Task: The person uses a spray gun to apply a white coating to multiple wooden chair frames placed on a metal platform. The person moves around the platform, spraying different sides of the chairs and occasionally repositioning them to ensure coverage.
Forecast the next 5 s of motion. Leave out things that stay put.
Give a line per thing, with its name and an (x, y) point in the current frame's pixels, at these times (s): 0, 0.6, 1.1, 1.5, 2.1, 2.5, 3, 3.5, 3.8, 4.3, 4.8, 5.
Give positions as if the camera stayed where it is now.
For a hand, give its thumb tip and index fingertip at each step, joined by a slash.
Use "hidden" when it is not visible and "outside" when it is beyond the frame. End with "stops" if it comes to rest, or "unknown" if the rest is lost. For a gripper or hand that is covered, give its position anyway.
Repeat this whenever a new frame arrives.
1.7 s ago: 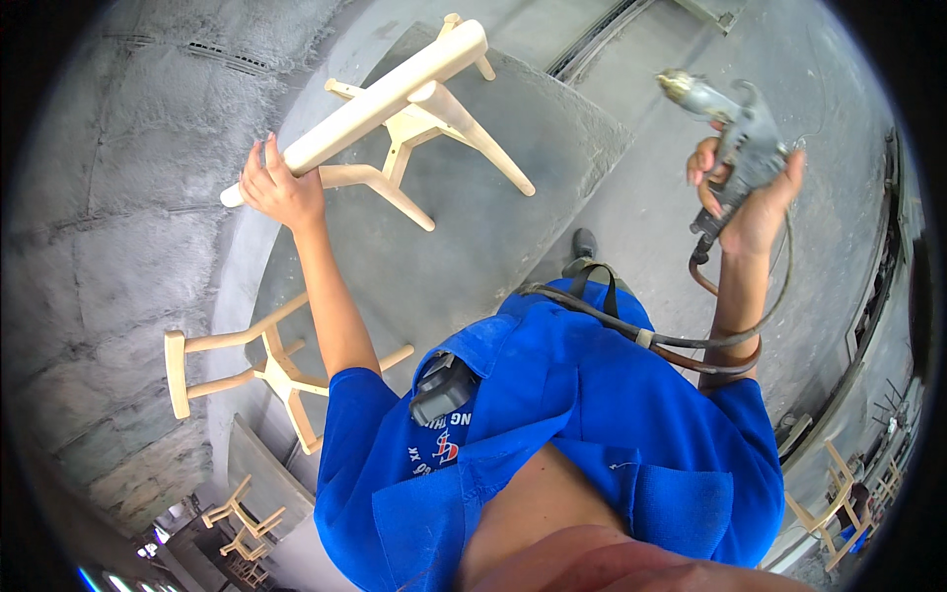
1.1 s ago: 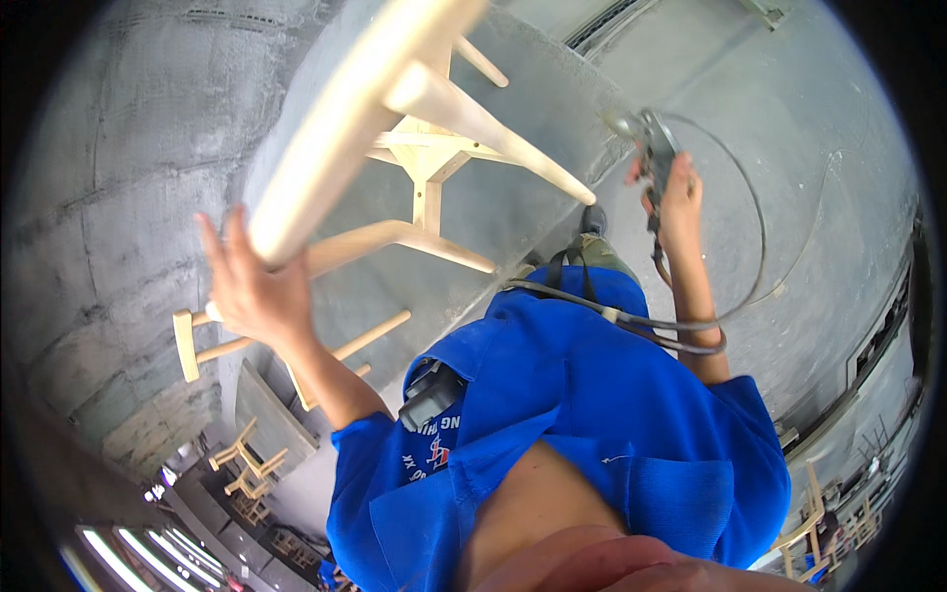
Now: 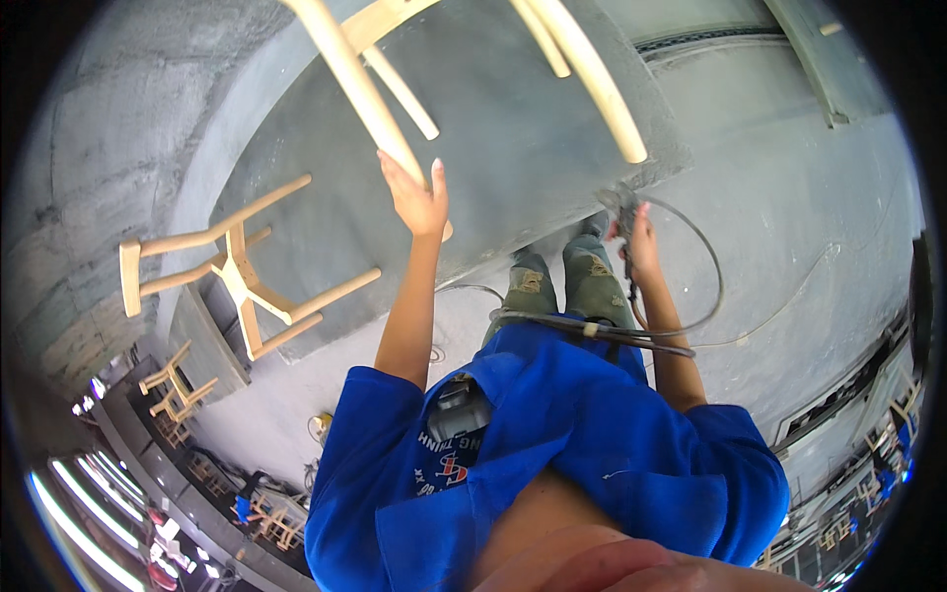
light wooden chair frame: (400, 15) (370, 66) (395, 14) (380, 10) (372, 16) (376, 10) (376, 33) (375, 52) (395, 57) (448, 68) (519, 73) (523, 89)
metal spray gun: (626, 216) (492, 146) (492, 131) (548, 100) (482, 114) (486, 147) (549, 155) (340, 16) (59, 190) hidden (816, 435) (802, 384)
gray and brown hose bundle: (590, 330) (461, 292) (475, 332) (475, 283) (470, 326) (473, 371) (501, 413) (468, 428) (462, 456) (600, 435) (606, 476) (617, 454)
left hand: (438, 164)/(381, 154) (415, 139)/(365, 128) (408, 133)/(355, 121) (403, 137)/(353, 122) (403, 128)/(353, 114) (408, 142)/(360, 126) (431, 181)/(404, 166) (445, 199)/(413, 181) (460, 210)/(425, 192) (476, 224)/(470, 225) (490, 173)/(480, 174) (510, 240)/(508, 247)
right hand: (643, 200)/(613, 214) (523, 122)/(487, 138) (541, 144)/(475, 131) (567, 110)/(533, 100) (493, 147)/(483, 116) (515, 183)/(488, 144) (577, 252)/(559, 131) (364, 188)/outside unknown

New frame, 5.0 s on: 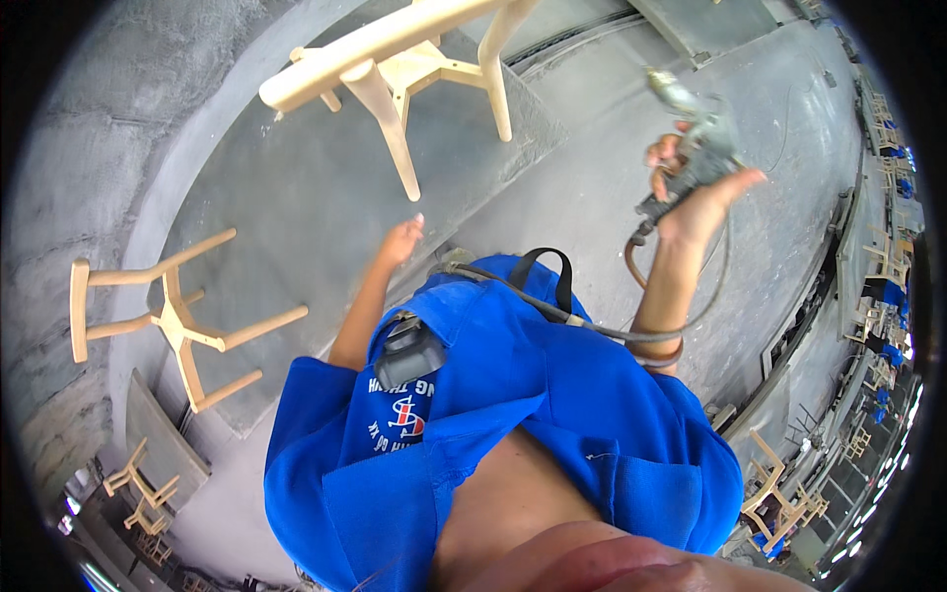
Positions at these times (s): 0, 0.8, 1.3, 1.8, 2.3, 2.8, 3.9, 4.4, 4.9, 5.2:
light wooden chair frame: (411, 67) (411, 67) (411, 67) (411, 67) (411, 67) (411, 67) (411, 67) (406, 66) (411, 95) (437, 158)
metal spray gun: (701, 145) (549, 192) (575, 231) (546, 184) (528, 224) (538, 225) (833, 274) (559, 329) (585, 297) (600, 298)
gray and brown hose bundle: (574, 321) (564, 317) (529, 454) (585, 394) (596, 350) (587, 372) (543, 492) (507, 418) (519, 396) (526, 386)
left hand: (419, 216)/(421, 231) (393, 336)/(416, 354) (385, 319)/(403, 343) (375, 333)/(401, 351) (389, 347)/(411, 367) (381, 331)/(402, 349) (390, 320)/(405, 332) (301, 115)/(274, 88) (352, 153)/(332, 136) (523, 290)/(509, 284)
right hand: (769, 183)/(675, 129) (537, 192)/(547, 197) (555, 252)/(586, 230) (534, 185)/(532, 199) (532, 215)/(519, 226) (559, 221)/(528, 224) (823, 260)/(796, 238) (550, 337)/(543, 339) (581, 301)/(572, 309) (596, 299)/(582, 306)

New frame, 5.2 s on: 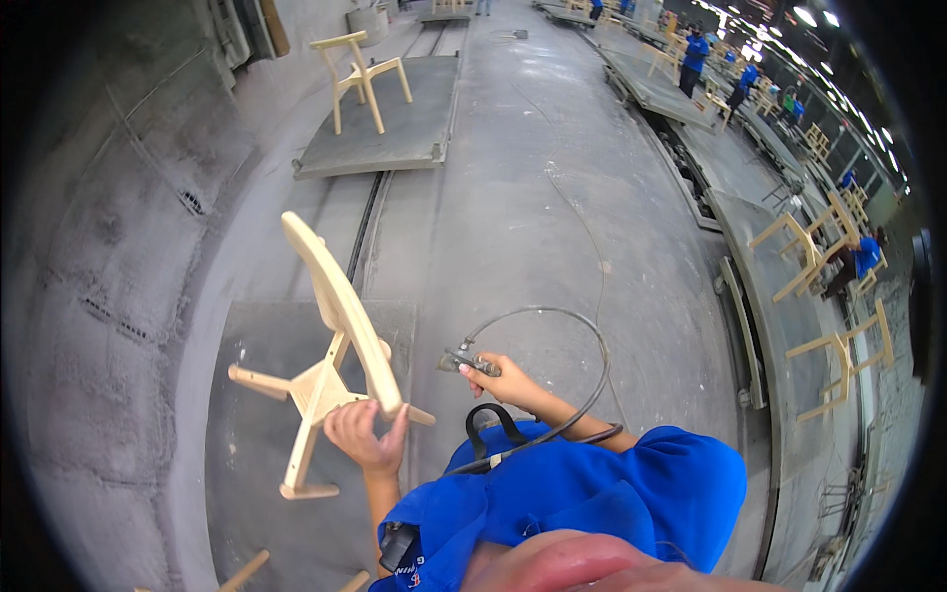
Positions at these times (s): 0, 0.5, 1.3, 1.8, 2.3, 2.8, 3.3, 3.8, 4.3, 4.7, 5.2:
light wooden chair frame: (323, 388) (326, 354) (287, 350) stops
metal spray gun: (469, 363) (494, 324) (456, 233) (423, 269) (439, 314) (362, 356) (376, 305) (368, 350) (414, 395) (373, 385) (378, 385)
gray and brown hose bundle: (496, 460) (487, 430) (470, 389) (489, 407) (487, 397) (441, 432) (470, 492) (471, 389) (473, 369) (437, 387) (441, 385)
left hand: (401, 404)/(373, 404) (378, 275)/(356, 256) (355, 397)/(338, 393) (446, 493)/(444, 495) (441, 501)/(440, 506) (405, 525)/(399, 522) (395, 505)/(382, 495) (404, 496)/(393, 492) (408, 479)/(403, 487) (404, 468)/(399, 479) (387, 481)/(384, 486)
right hand: (463, 366)/(470, 379) (507, 316)/(496, 336) (496, 208)/(439, 237) (442, 239)/(412, 274) (438, 299)/(439, 322) (363, 367)/(369, 352) (374, 324)/(382, 307) (365, 355)/(371, 361) (405, 376)/(410, 400) (389, 363)/(364, 391) (393, 360)/(372, 388)

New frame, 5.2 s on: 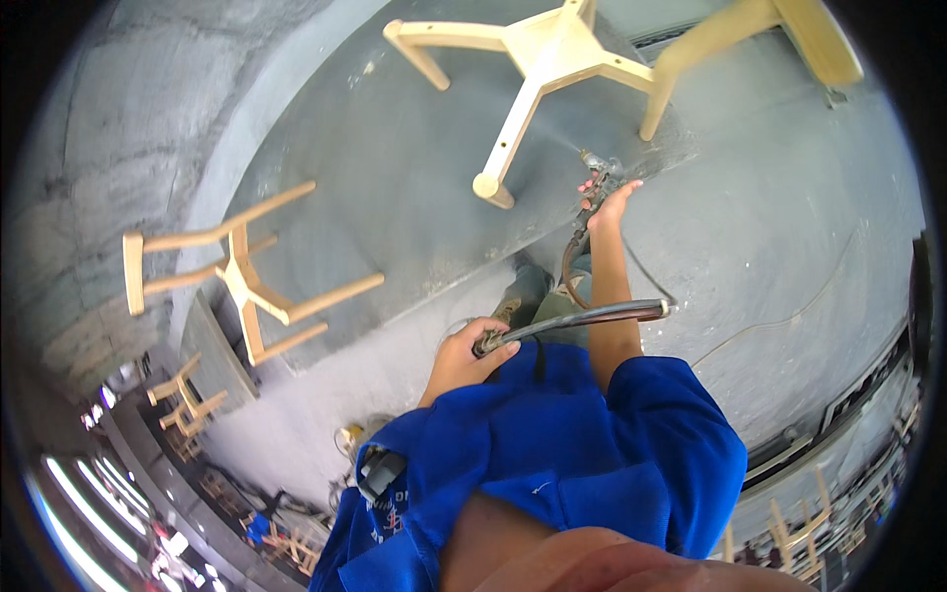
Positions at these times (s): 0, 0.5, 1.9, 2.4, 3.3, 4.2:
light wooden chair frame: (553, 49) (553, 49) (553, 49) (554, 51) (436, 204) (446, 84)
metal spray gun: (604, 181) (617, 199) (674, 249) (660, 339) (676, 309) (708, 249)
gray and brown hose bundle: (661, 308) (604, 313) (570, 411) (594, 408) (619, 405) (640, 368)
left hand: (516, 345)/(504, 332) (492, 335)/(483, 320) (493, 248)/(498, 242) (532, 116)/(509, 127) (457, 279)/(470, 280) (525, 308)/(526, 307)
right hand: (645, 185)/(595, 173) (642, 228)/(615, 188) (656, 271)/(680, 243) (676, 364)/(642, 350) (691, 323)/(661, 319) (737, 245)/(700, 245)

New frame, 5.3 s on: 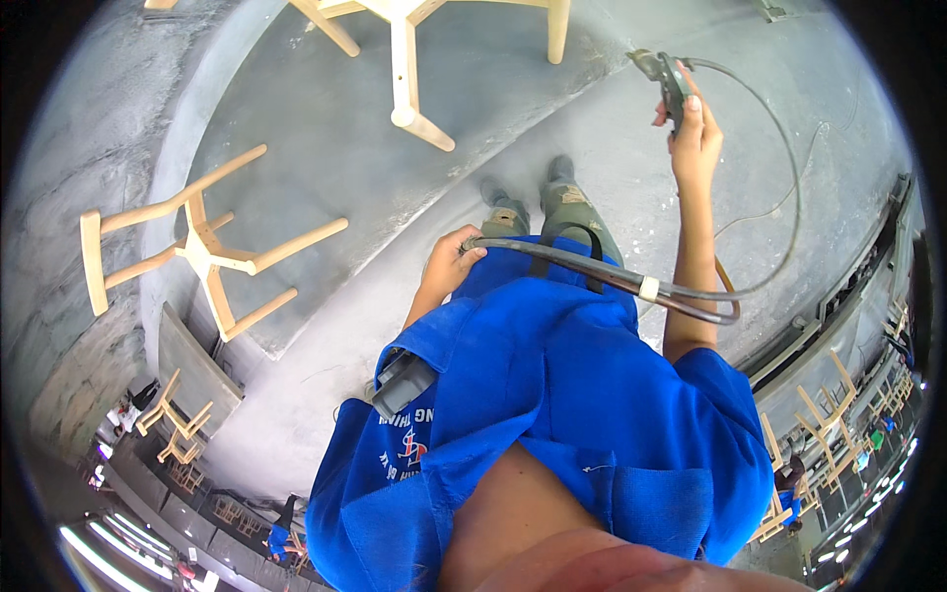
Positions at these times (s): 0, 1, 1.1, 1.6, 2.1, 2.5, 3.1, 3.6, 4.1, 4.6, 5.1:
metal spray gun: (669, 84) (583, 151) (589, 151) (543, 57) (526, 55) (548, 49) outside outside outside hidden hidden
gray and brown hose bundle: (650, 289) (666, 237) (667, 231) (614, 144) (586, 130) (573, 139) (656, 126) (648, 105) (636, 87) (432, 31) hidden
left hand: (488, 252)/(481, 242) (517, 292)/(507, 284) (517, 289)/(506, 280) (480, 202)/(465, 208) (436, 187)/(429, 188) (441, 177)/(431, 176) (429, 132)/(427, 123) (401, 150)/(391, 133) (388, 169)/(387, 155) (392, 160)/(390, 131) (360, 142)/(374, 108)
right hand: (683, 92)/(673, 65) (602, 130)/(575, 147) (606, 135)/(584, 147) (571, 50)/(538, 57) (556, 51)/(520, 53) (579, 57)/(546, 40) outside outside outside unknown

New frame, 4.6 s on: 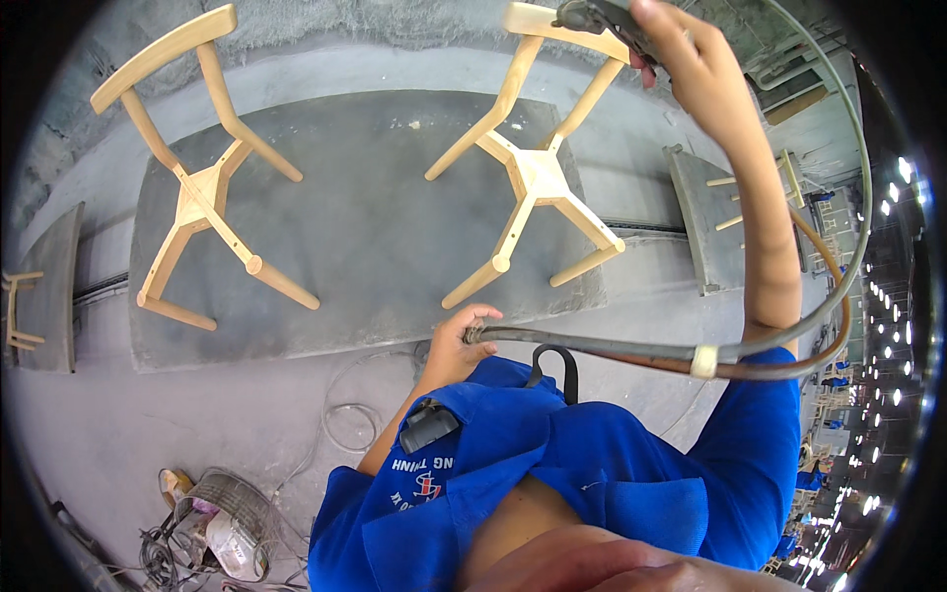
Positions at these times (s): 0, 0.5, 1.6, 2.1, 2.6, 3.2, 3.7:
metal spray gun: (610, 19) (772, 68) (696, 203) (643, 255) (657, 322) (667, 288) (647, 388)
gray and brown hose bundle: (704, 361) (770, 301) (714, 337) (702, 336) (721, 373) (722, 350) (673, 440)
left hand: (505, 343)/(496, 316) (540, 330)/(531, 306) (604, 346)/(593, 329) (654, 333)/(640, 327) (682, 331)/(670, 322) (678, 355)/(665, 349) (618, 396)/(608, 391)
right hand: (645, 1)/(625, 21) (785, 35)/(762, 55) (718, 207)/(689, 196) (663, 246)/(641, 249) (674, 313)/(653, 319) (684, 284)/(660, 289) (664, 382)/(637, 388)

